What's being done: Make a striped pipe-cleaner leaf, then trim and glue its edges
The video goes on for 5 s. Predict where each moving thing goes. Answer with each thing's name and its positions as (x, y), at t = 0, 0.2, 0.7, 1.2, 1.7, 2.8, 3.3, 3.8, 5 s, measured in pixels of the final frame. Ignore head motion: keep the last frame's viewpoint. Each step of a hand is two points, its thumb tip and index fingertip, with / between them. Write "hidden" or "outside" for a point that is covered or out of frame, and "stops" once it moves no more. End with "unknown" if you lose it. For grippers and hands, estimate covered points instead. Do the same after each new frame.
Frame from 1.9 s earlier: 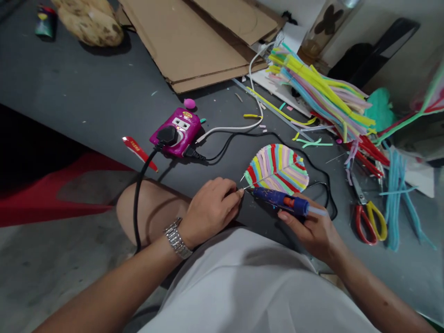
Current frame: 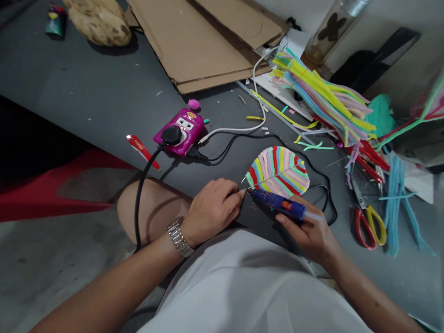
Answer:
blue hot glue gun: (280, 203) (279, 203) (283, 202) (281, 203) (314, 184) (272, 184) (272, 185) (275, 182) (282, 179)
right hand: (278, 216)/(281, 216) (277, 216)/(278, 212) (280, 215)/(278, 210) (279, 216)/(277, 211) (289, 191)/(289, 191) (265, 195)/(266, 193) (266, 195)/(267, 193) (266, 193)/(264, 188) (272, 192)/(268, 186)

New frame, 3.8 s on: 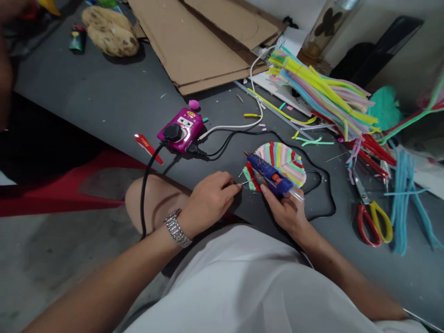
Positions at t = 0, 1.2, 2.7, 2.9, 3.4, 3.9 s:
blue hot glue gun: (271, 176) (278, 173) (289, 195) (282, 200) stops
right hand: (262, 186)/(261, 182) (268, 185)/(264, 180) (281, 207)/(281, 203) (279, 211)/(281, 213) stops

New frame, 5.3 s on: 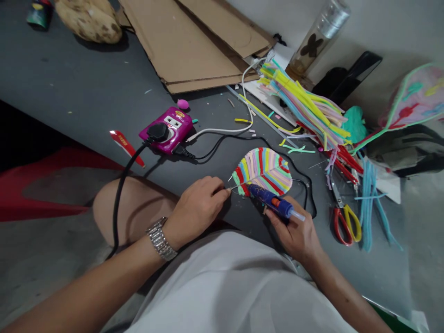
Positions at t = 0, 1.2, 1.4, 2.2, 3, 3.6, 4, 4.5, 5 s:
right hand: (269, 212)/(269, 211) (268, 212)/(270, 211) (268, 212)/(269, 211) (267, 212)/(268, 209) (266, 214)/(268, 212) (264, 215)/(269, 218) (264, 215)/(271, 219) (264, 215)/(272, 220) (264, 213)/(266, 213)

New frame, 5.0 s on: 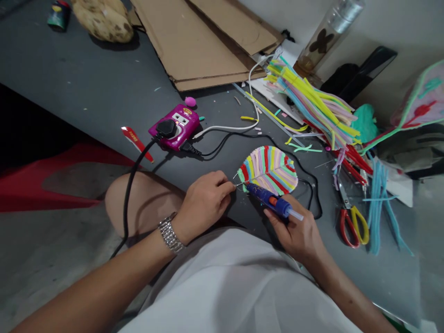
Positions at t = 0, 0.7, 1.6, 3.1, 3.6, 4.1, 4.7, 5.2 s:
blue hot glue gun: (270, 201) (268, 203) (266, 201) (264, 203) (265, 201) (267, 188) stops
right hand: (268, 211)/(270, 211) (266, 214)/(270, 216) (263, 213)/(265, 210) (263, 214)/(265, 212) (263, 213)/(267, 215) (264, 198)/(267, 200) (266, 193)/(263, 193) (264, 196)/(265, 199)

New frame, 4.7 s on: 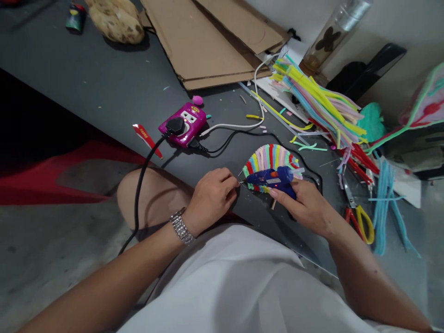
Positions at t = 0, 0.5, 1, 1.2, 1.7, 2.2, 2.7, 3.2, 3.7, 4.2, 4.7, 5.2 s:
blue hot glue gun: (273, 180) (271, 182) (270, 183) (270, 182) (271, 183) (273, 186) (274, 194) (270, 201) (269, 203) (269, 203) (270, 203) (270, 194)
right hand: (271, 189)/(268, 190) (268, 192)/(270, 196) (268, 193)/(277, 201) (269, 192)/(279, 202) (270, 193)/(272, 197) (271, 196)/(270, 196) (272, 206)/(271, 206) (268, 211)/(275, 216) (267, 212)/(274, 216) (266, 212)/(272, 214) (267, 212)/(272, 214) (268, 205)/(271, 206)

